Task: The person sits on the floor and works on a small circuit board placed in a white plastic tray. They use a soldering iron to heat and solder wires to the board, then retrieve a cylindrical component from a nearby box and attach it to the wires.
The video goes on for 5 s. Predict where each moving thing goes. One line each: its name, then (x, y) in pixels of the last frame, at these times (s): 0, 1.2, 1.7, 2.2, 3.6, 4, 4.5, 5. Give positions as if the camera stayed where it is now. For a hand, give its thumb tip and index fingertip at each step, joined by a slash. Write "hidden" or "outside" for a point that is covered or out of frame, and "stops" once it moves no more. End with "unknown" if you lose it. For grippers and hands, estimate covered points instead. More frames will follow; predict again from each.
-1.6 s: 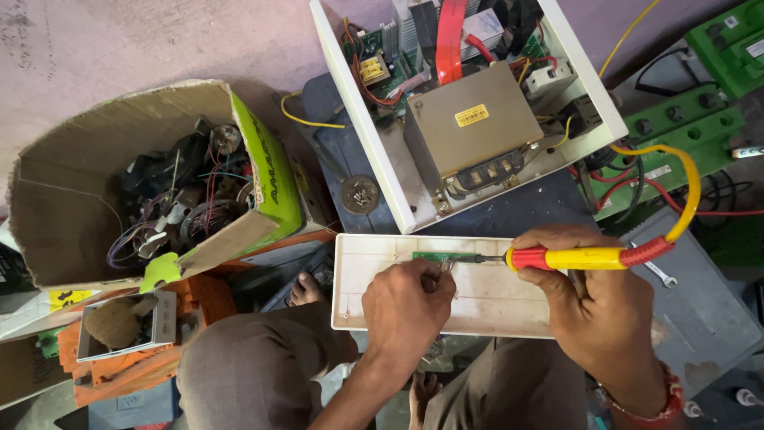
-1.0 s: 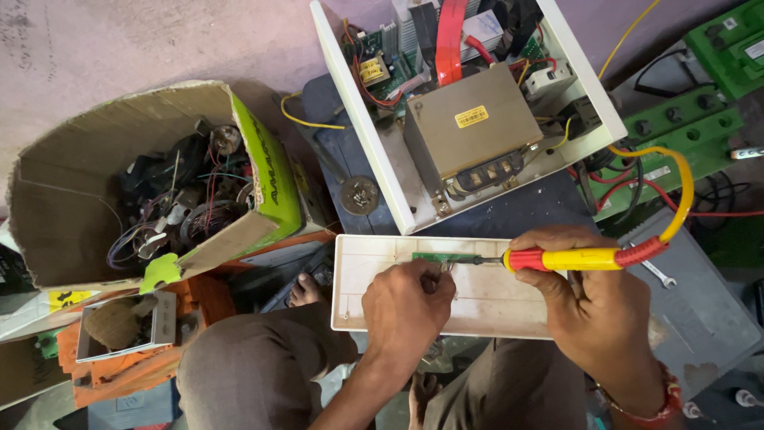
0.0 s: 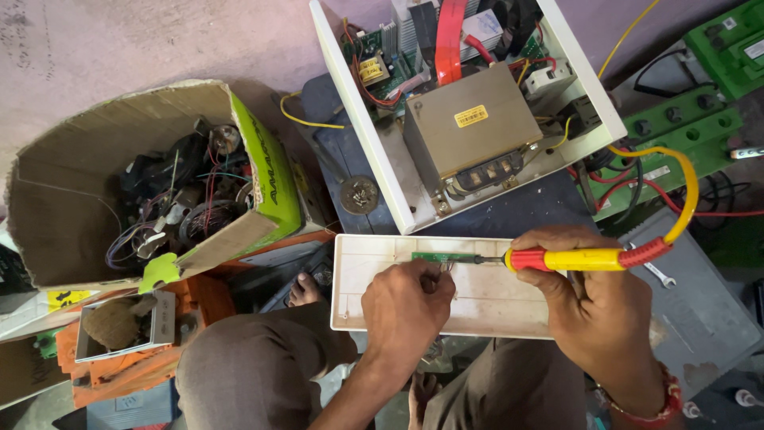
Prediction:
yellow and red soldering iron: (561, 259) (728, 278) (743, 280) (755, 282) (759, 288) (738, 287) (645, 271) (589, 258)
right hand: (521, 264)/(547, 246) (719, 284)/(717, 273) (747, 289)/(714, 272) (754, 291)/(730, 272) (728, 292)/(731, 285) (690, 285)/(719, 283) (607, 271)/(652, 257) (550, 262)/(564, 245)

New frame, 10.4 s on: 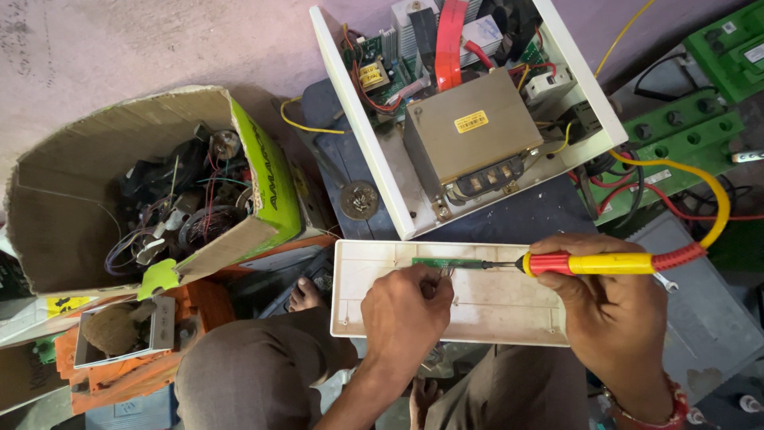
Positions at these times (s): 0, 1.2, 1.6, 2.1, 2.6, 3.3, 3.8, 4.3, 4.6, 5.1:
right hand: (544, 268)/(567, 248) (543, 267)/(567, 247) (542, 268)/(565, 248) (544, 268)/(565, 248) (544, 268)/(565, 248) (546, 264)/(563, 246) (554, 265)/(582, 246) (557, 267)/(583, 248) stops

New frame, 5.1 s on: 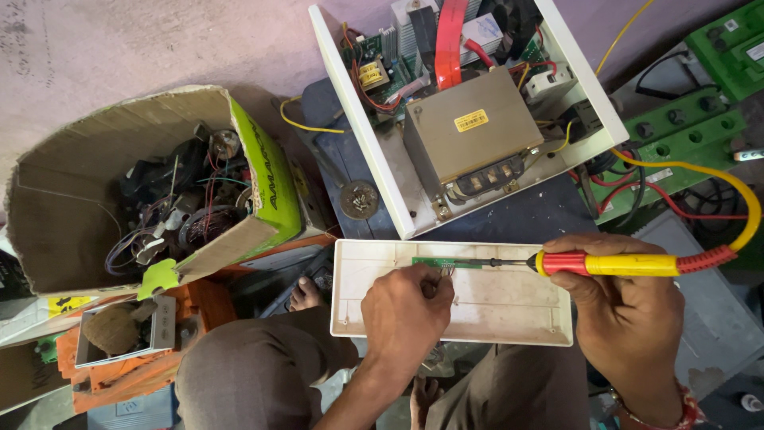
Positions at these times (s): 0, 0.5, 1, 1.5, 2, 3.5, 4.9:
yellow and red soldering iron: (599, 263) (601, 264) (602, 264) (603, 264) (603, 263) (734, 307) (717, 334)
bundle of thin coloured wires: (446, 274) (446, 274) (446, 274) (447, 274) (447, 274) (437, 310) (437, 310)
left hand: (443, 284)/(438, 284) (443, 284)/(438, 284) (443, 284)/(438, 284) (444, 284)/(439, 285) (444, 284)/(439, 284) (420, 301)/(417, 289) (342, 291)/(359, 292)
right hand: (560, 268)/(590, 248) (562, 268)/(592, 247) (563, 266)/(593, 248) (561, 265)/(590, 248) (564, 267)/(594, 247) (717, 313)/(731, 315) (725, 345)/(719, 350)

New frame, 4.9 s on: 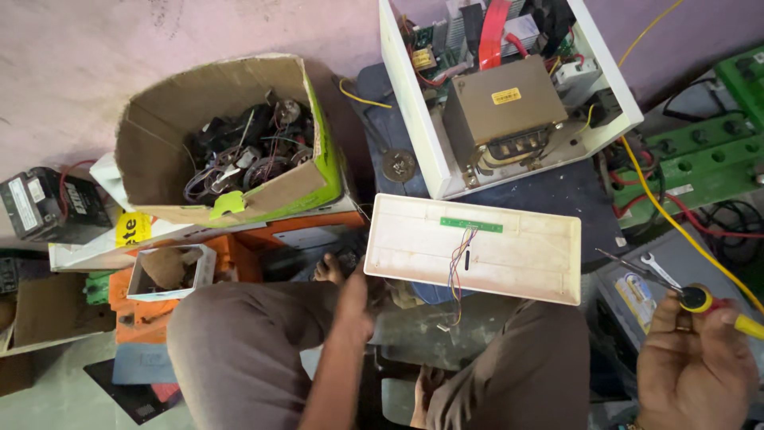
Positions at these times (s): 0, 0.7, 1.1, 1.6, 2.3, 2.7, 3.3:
yellow and red soldering iron: (716, 308) (733, 304) (741, 298) (726, 276) (687, 271) (687, 279) (689, 281)
bundle of thin coloured wires: (456, 269) (456, 269) (456, 269) (456, 269) (462, 251) stops
left hand: (367, 259)/(382, 262) (383, 250)/(391, 252) (357, 297)/(354, 291) (446, 282)/(440, 267) (443, 269)/(444, 272) (451, 276)/(457, 274) (455, 279)/(459, 279)
right hand: (723, 318)/(717, 323) (738, 312)/(729, 316) (748, 312)/(739, 314) (717, 284)/(721, 280) (680, 281)/(679, 280) (681, 291)/(684, 289) (680, 292)/(680, 292)

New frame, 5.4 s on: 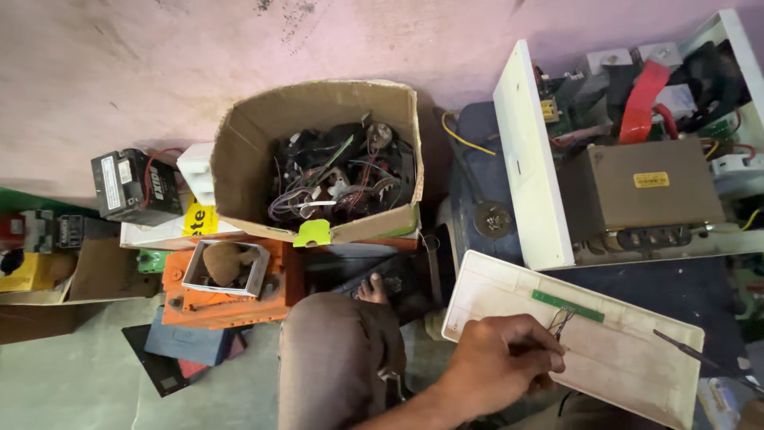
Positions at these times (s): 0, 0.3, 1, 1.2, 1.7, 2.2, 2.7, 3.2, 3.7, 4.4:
yellow and red soldering iron: hidden (743, 380) outside outside outside outside outside outside outside outside
bundle of thin coloured wires: (557, 325) (559, 328) (571, 334) (566, 342) stops
thin loose piece of wire: hidden hidden hidden hidden (529, 371) (510, 337) stops
narrow green scrap circuit strip: (335, 155) (335, 155) (335, 155) (335, 155) (335, 155) (335, 155) (335, 155) (347, 150) (334, 142) (338, 116)
left hand: (555, 360)/(556, 357) (560, 360)/(558, 357) (559, 336)/(556, 333) (562, 335)/(556, 324) (555, 335)/(547, 311) (378, 224)/(375, 213) (317, 181)/(313, 168) (311, 170)/(319, 166) (316, 137)/(288, 144) (324, 135)/(314, 125)

